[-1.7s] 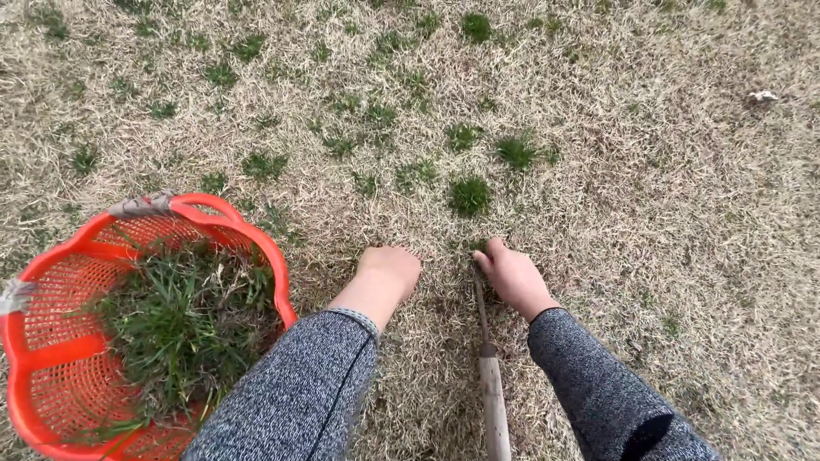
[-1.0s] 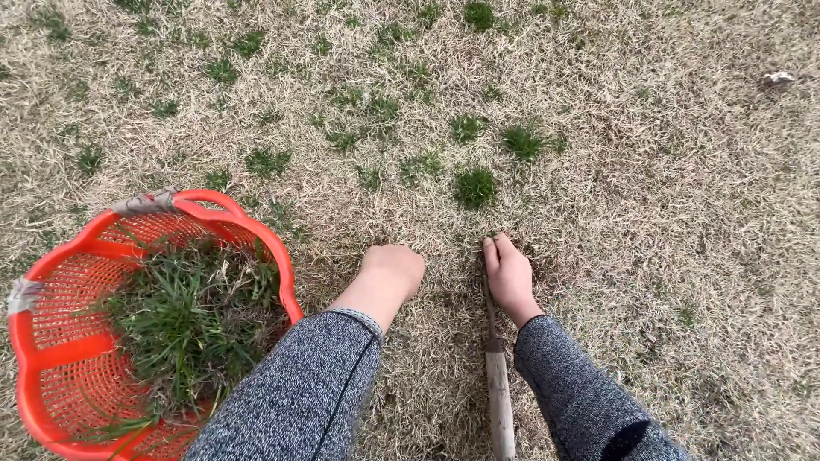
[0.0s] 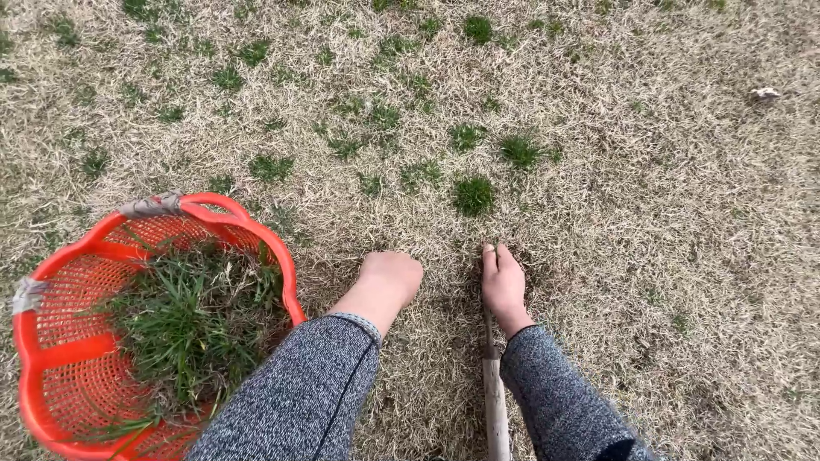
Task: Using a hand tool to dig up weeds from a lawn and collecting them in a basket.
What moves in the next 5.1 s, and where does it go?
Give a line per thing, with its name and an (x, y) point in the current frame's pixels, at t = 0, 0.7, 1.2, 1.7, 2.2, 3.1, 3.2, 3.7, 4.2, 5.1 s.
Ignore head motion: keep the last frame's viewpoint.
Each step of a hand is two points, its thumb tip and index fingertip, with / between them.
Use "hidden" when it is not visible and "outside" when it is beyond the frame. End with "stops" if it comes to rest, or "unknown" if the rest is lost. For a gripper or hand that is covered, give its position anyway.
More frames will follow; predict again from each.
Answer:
left hand: (397, 286)/(402, 291) (451, 277)/(466, 251) (460, 279)/(477, 251) (449, 278)/(464, 249) (448, 283)/(462, 259) (440, 280)/(445, 263) (437, 280)/(446, 263) (431, 277)/(439, 259) (414, 288)/(422, 284) (388, 306)/(389, 313)
right hand: (486, 250)/(487, 264) (498, 245)/(501, 262) (549, 210)/(538, 221) (477, 253)/(496, 258) (568, 200)/(557, 211) (491, 264)/(492, 268) (495, 265)/(493, 271) (529, 240)/(523, 244) (507, 232)/(504, 234) (454, 308)/(488, 304)

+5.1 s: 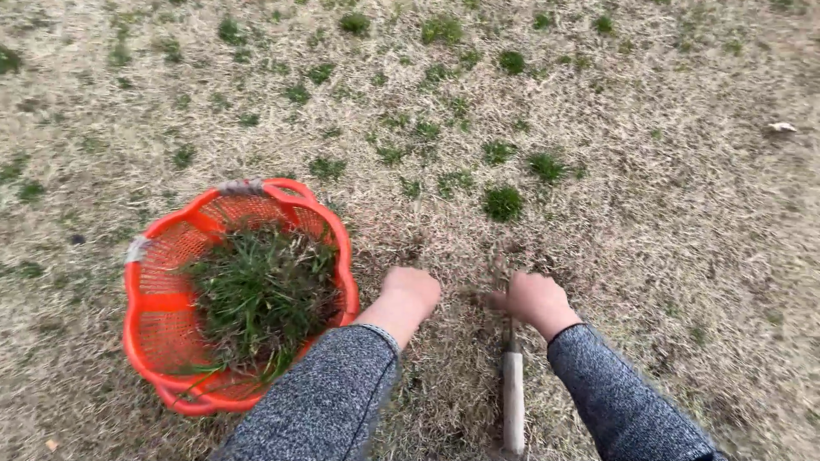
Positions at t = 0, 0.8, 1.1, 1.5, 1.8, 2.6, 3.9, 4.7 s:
wooden-handled weeding tool: (512, 353) (555, 349) (535, 302) (543, 286) (549, 273) (531, 293) (562, 305) (552, 286)
left hand: (420, 297)/(420, 305) (412, 298)/(414, 302) (420, 302)/(422, 307) (430, 291)/(434, 286) (448, 288)/(457, 278) (461, 288)/(477, 273) (484, 247)/(485, 246) (482, 250)/(483, 254)
right hand: (481, 302)/(513, 302) (517, 313)/(509, 320) (527, 309)/(529, 306) (605, 323)/(595, 319) (543, 284)/(542, 284) (529, 306)/(533, 312) (560, 313)/(551, 314) (551, 293)/(543, 298)

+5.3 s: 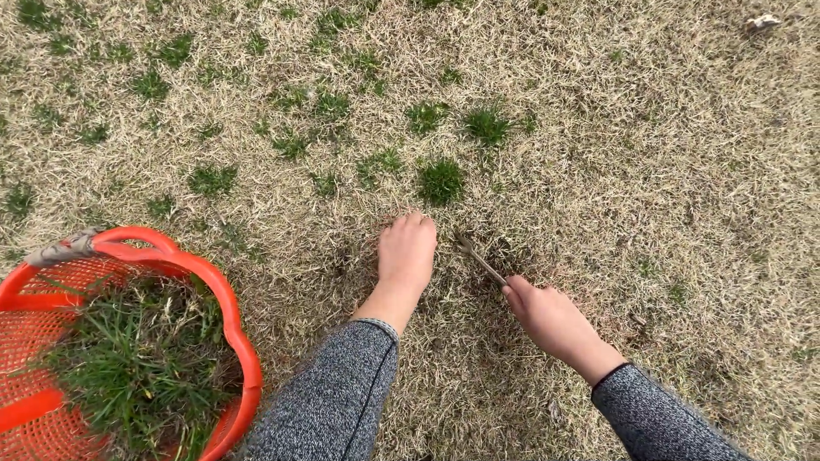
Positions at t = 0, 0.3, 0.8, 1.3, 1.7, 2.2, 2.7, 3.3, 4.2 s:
wooden-handled weeding tool: (509, 287) (510, 289) (508, 289) (509, 288) (509, 266) (463, 249) (482, 249) (485, 293) (454, 319)
left hand: (427, 242)/(429, 235) (423, 239)/(427, 236) (421, 237)/(424, 230) (403, 238)/(404, 232) (324, 221)/(327, 213) (131, 303)/(125, 294) (263, 225)/(250, 202) (365, 242)/(361, 218) (436, 300)/(415, 287)
right hand: (505, 298)/(502, 295) (507, 299)/(502, 295) (505, 299)/(500, 295) (503, 297)/(502, 295) (501, 277)/(501, 278) (456, 257)/(461, 262) (475, 257)/(477, 264) (467, 234)/(453, 248) (436, 275)/(434, 289)

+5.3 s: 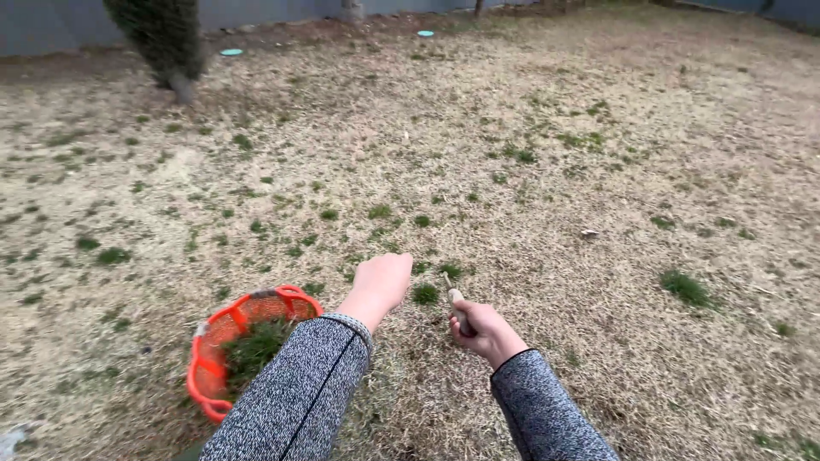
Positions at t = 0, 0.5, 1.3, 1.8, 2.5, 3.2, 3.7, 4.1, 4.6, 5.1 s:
orange plastic basket with weeds: (251, 351) (251, 351) (249, 356) (179, 361) (152, 394) stops
wooden-handled weeding tool: (457, 301) (418, 265) (371, 265) (344, 274) (358, 262) (363, 243) (372, 227) (362, 214) (359, 215) (413, 234)
left hand: (400, 281)/(400, 278) (340, 283)/(336, 283) (299, 342)/(296, 333) (230, 383)/(234, 377) (246, 355)/(229, 340) (106, 386)/(106, 354) (86, 396)/(88, 363) (82, 374)/(88, 335) (174, 314)/(179, 284) (248, 331)/(246, 296)
right hand: (452, 304)/(455, 311) (414, 265)/(418, 274) (368, 266)/(376, 271) (346, 276)/(352, 280) (359, 267)/(366, 273) (368, 254)/(374, 256) (369, 241)/(375, 242) (364, 234)/(369, 231) (369, 236)/(369, 232) (417, 253)/(414, 246)

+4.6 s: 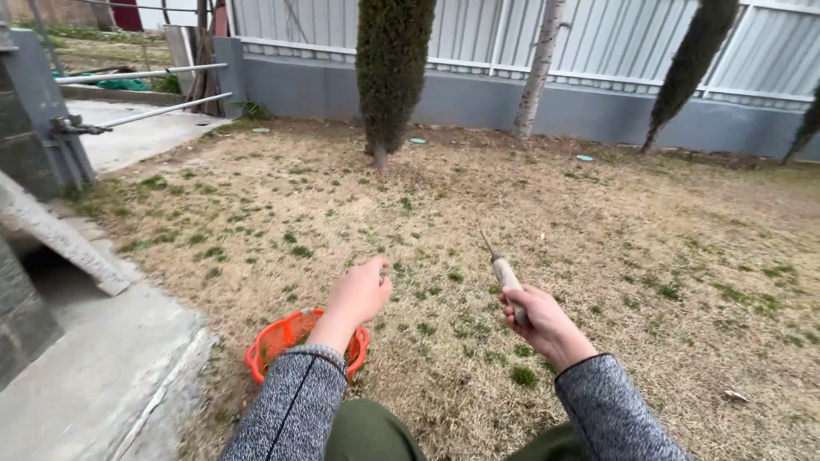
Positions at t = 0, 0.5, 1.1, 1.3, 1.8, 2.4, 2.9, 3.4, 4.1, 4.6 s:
wooden-handled weeding tool: (505, 274) (540, 305) (534, 302) (551, 303) (569, 330) (572, 387) (553, 420) (548, 422) (531, 430) (517, 459)
left hand: (386, 285)/(389, 272) (412, 318)/(416, 297) (411, 317)/(417, 291) (431, 319)/(434, 301) (469, 334)/(472, 319) (491, 374)/(492, 365) (494, 383)/(490, 375) (490, 376)/(489, 369) (488, 386)/(486, 378) (500, 373)/(499, 367)
right hand: (508, 290)/(507, 290) (539, 319)/(536, 316) (535, 328)/(534, 316) (546, 325)/(547, 320) (556, 356)/(557, 357) (563, 405)/(563, 405) (554, 438)/(554, 442) (550, 436)/(547, 441) (539, 442)/(528, 439) (507, 458)/outside

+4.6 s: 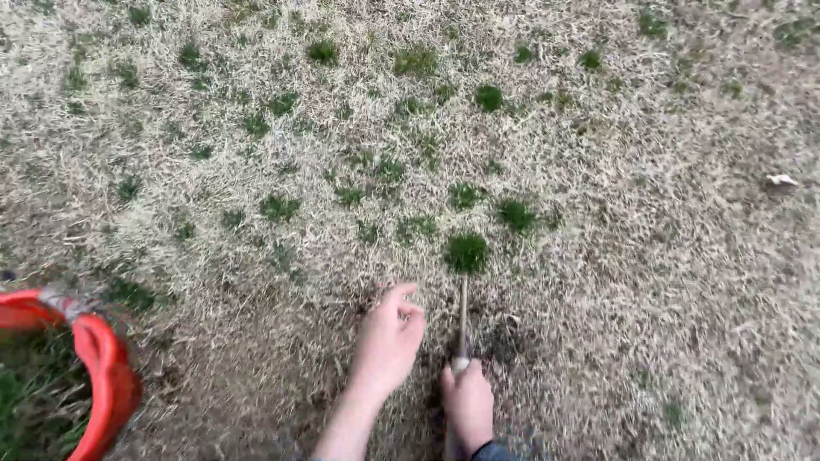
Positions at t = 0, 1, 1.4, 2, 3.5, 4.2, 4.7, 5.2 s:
wooden-handled weeding tool: (461, 361) (561, 325) (562, 303) (560, 310) (470, 376) (513, 291) (411, 303) (396, 320)
left hand: (420, 316)/(417, 286) (409, 328)/(408, 288) (408, 323)/(408, 288) (435, 310)/(426, 276) (396, 296)/(394, 258) (390, 308)/(391, 267) (381, 303)/(398, 293) (378, 362)/(368, 353)
right hand: (447, 368)/(459, 375) (552, 343)/(575, 339) (565, 326)/(583, 314) (553, 319)/(572, 318) (457, 353)/(457, 369) (489, 266)/(489, 272) (413, 265)/(408, 267) (397, 296)/(406, 301)

